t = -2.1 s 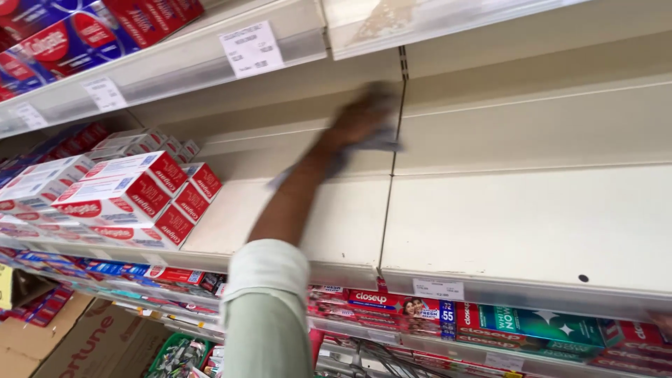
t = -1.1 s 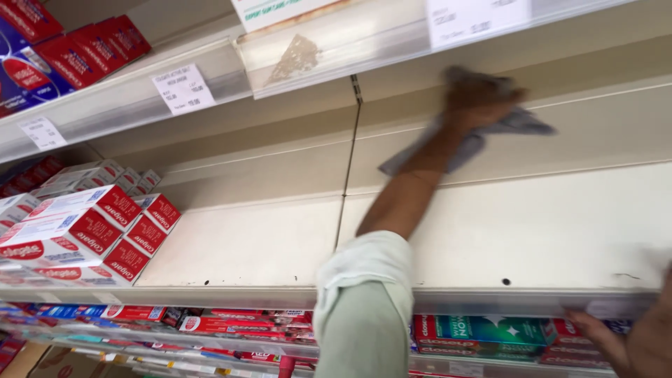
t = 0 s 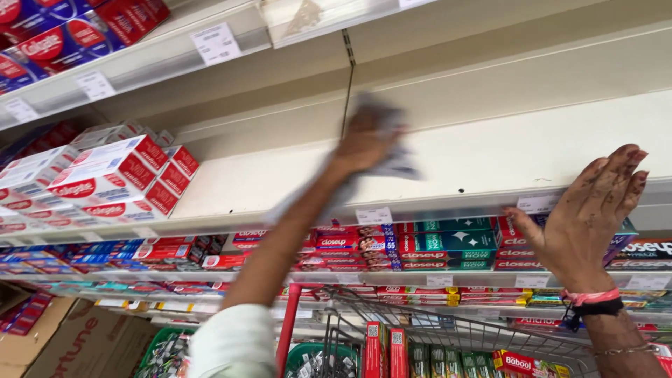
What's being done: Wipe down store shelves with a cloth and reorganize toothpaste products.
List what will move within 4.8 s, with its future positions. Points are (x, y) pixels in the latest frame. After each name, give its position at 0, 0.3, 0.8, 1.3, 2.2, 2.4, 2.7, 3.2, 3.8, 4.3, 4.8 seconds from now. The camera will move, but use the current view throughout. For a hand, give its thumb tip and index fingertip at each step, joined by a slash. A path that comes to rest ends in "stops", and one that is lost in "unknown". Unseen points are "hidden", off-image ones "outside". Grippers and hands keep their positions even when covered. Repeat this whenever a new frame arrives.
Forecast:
grey cleaning cloth: (376, 149) (499, 178) (345, 195) (240, 213) (257, 202) (368, 189) (541, 159) (432, 175) (529, 118) (434, 147) (383, 92)
left hand: (402, 133)/(390, 113) (540, 183)/(534, 136) (345, 177)/(346, 159) (234, 193)/(221, 179) (254, 188)/(241, 176) (365, 179)/(356, 168) (568, 159)/(557, 150) (447, 140)/(445, 128) (559, 95)/(546, 84) (473, 109)/(466, 89) (389, 64)/(354, 74)
right hand: (509, 212)/(605, 161) (527, 206)/(622, 154) (511, 210)/(598, 152) (515, 206)/(598, 157) (537, 191)/(620, 130) (537, 194)/(618, 133) (579, 203)/(646, 133) outside outside outside (657, 218)/outside

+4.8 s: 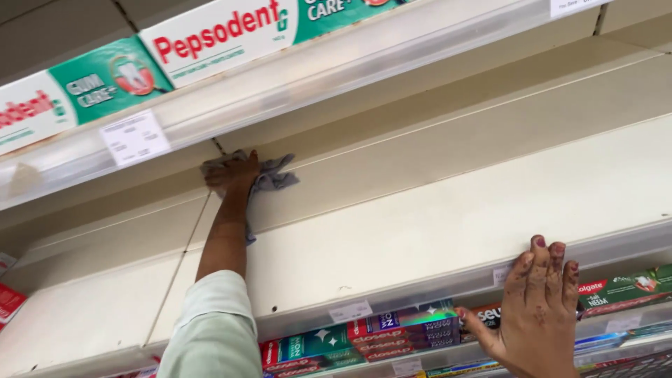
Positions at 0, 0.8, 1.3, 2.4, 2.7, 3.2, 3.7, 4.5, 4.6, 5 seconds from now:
grey cleaning cloth: (257, 176) (519, 230) (316, 275) (529, 157) (380, 202) (393, 135) (626, 72) (645, 146) (569, 162) (364, 223)
left hand: (255, 151)/(225, 162) (556, 236)/(577, 191) (299, 250)/(309, 221) (565, 217)/(544, 170) (436, 249)/(414, 201) (459, 158)/(421, 131) outside/(649, 89) (664, 226)/(668, 185) (599, 238)/(602, 196) (410, 285)/(412, 240)
right hand: (464, 311)/(531, 250) (504, 277)/(555, 213) (324, 285)/(326, 231) (525, 158)/(519, 139) (389, 185)/(394, 150) (395, 123)/(396, 97) (627, 82)/(622, 57) (635, 142)/outside (569, 155)/(623, 120) (375, 202)/(400, 161)

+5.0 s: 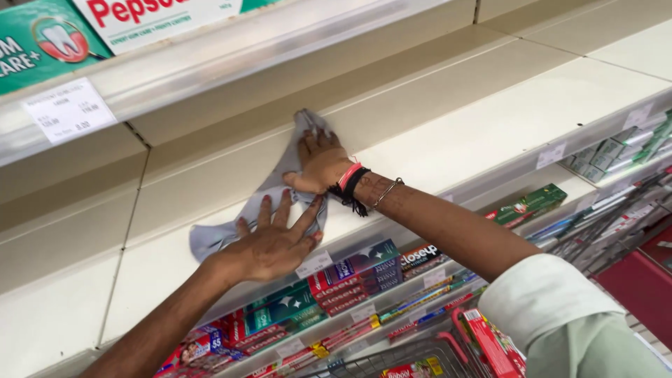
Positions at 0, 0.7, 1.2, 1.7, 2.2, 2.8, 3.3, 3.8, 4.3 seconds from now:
grey cleaning cloth: (281, 194) (551, 105) (444, 154) (326, 174) (420, 77) (488, 57) (575, 81) (541, 115) (377, 190)
left hand: (324, 236)/(324, 200) (603, 161)/(587, 128) (503, 232)/(485, 177) (408, 218)/(358, 177) (497, 103)/(450, 74) (517, 77)/(497, 62) (611, 123)/(588, 96) (581, 189)/(565, 140) (361, 286)/(360, 239)
right hand: (290, 175)/(309, 136) (549, 98)/(576, 67) (453, 146)/(472, 107) (328, 160)/(325, 126) (420, 71)/(417, 44) (489, 51)/(514, 29) (582, 87)/(595, 70) (571, 107)/(598, 85) (366, 197)/(411, 160)

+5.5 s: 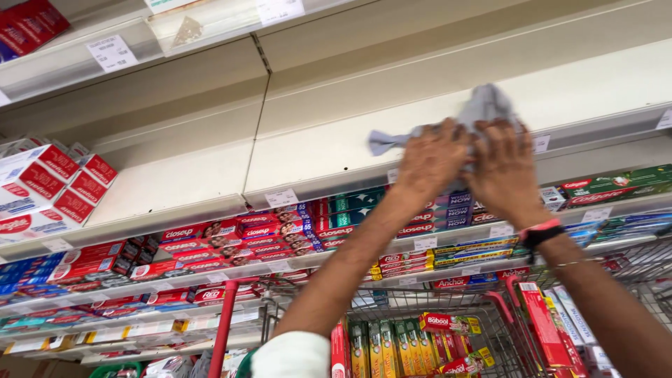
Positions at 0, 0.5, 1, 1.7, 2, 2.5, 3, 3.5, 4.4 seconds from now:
grey cleaning cloth: (470, 126) outside outside (498, 114) (350, 139) (263, 176) (197, 170) (296, 90) (188, 133)
left hand: (466, 162)/(459, 135) outside outside (487, 152)/(486, 124) (348, 177)/(342, 144) (262, 176)/(253, 156) (202, 170)/(198, 149) (292, 93)/(297, 80) (193, 139)/(190, 126)
right hand: (457, 172)/(471, 133) (662, 141)/outside outside (478, 158)/(498, 124) (346, 178)/(354, 146) (269, 189)/(265, 157) (203, 185)/(207, 155) (295, 107)/(302, 86) (190, 147)/(189, 129)

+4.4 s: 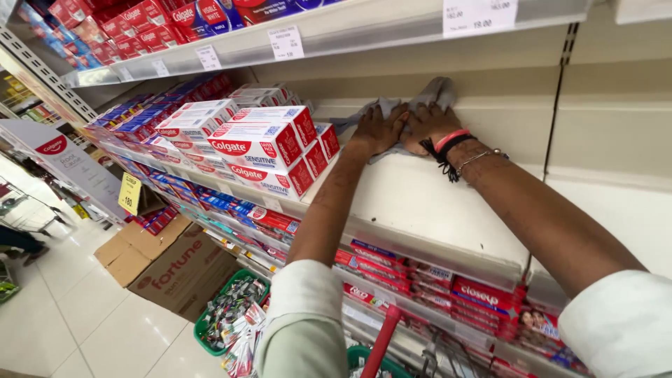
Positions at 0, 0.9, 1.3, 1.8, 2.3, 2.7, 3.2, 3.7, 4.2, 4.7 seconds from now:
grey cleaning cloth: (404, 116) (346, 157) (336, 176) (393, 187) (507, 196) outside outside (600, 211) outside hidden
left hand: (406, 123)/(406, 106) (337, 177)/(339, 155) (336, 214)/(327, 177) (399, 232)/(392, 185) (501, 247)/(518, 187) outside outside (588, 266)/(620, 206) outside unknown
right hand: (405, 135)/(408, 112) (337, 193)/(348, 158) (338, 210)/(336, 179) (410, 224)/(402, 192) (517, 253)/(534, 194) outside outside (620, 280)/(648, 221) outside unknown

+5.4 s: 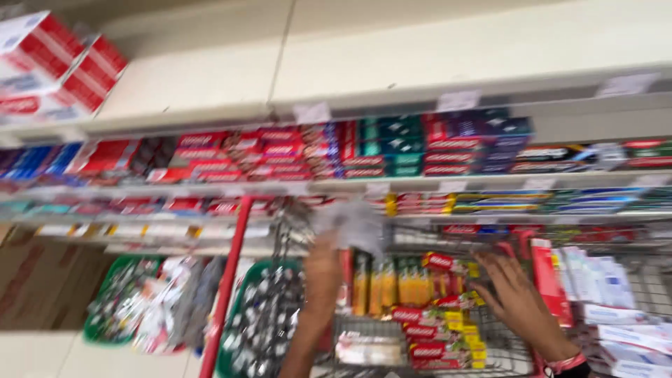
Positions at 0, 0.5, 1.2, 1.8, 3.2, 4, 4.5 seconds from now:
grey cleaning cloth: (349, 226) (221, 299) (263, 320) (337, 295) (324, 312) (319, 314) (340, 328)
red Colgate toothpaste box: (344, 281) (344, 281) (330, 273) (357, 311) (354, 338) (354, 334) (374, 335)
left hand: (336, 262)/(338, 232) (234, 323)/(210, 315) (267, 332)/(268, 334) (344, 300)/(301, 275) (333, 311)/(337, 294) (342, 335)/(346, 314) (361, 360)/(363, 331)
right hand: (478, 288)/(479, 252) (383, 332)/(379, 320) (316, 301)/(328, 309) (349, 356)/(369, 328) outside/(348, 356) (374, 351)/(370, 345) (367, 277)/(358, 278)

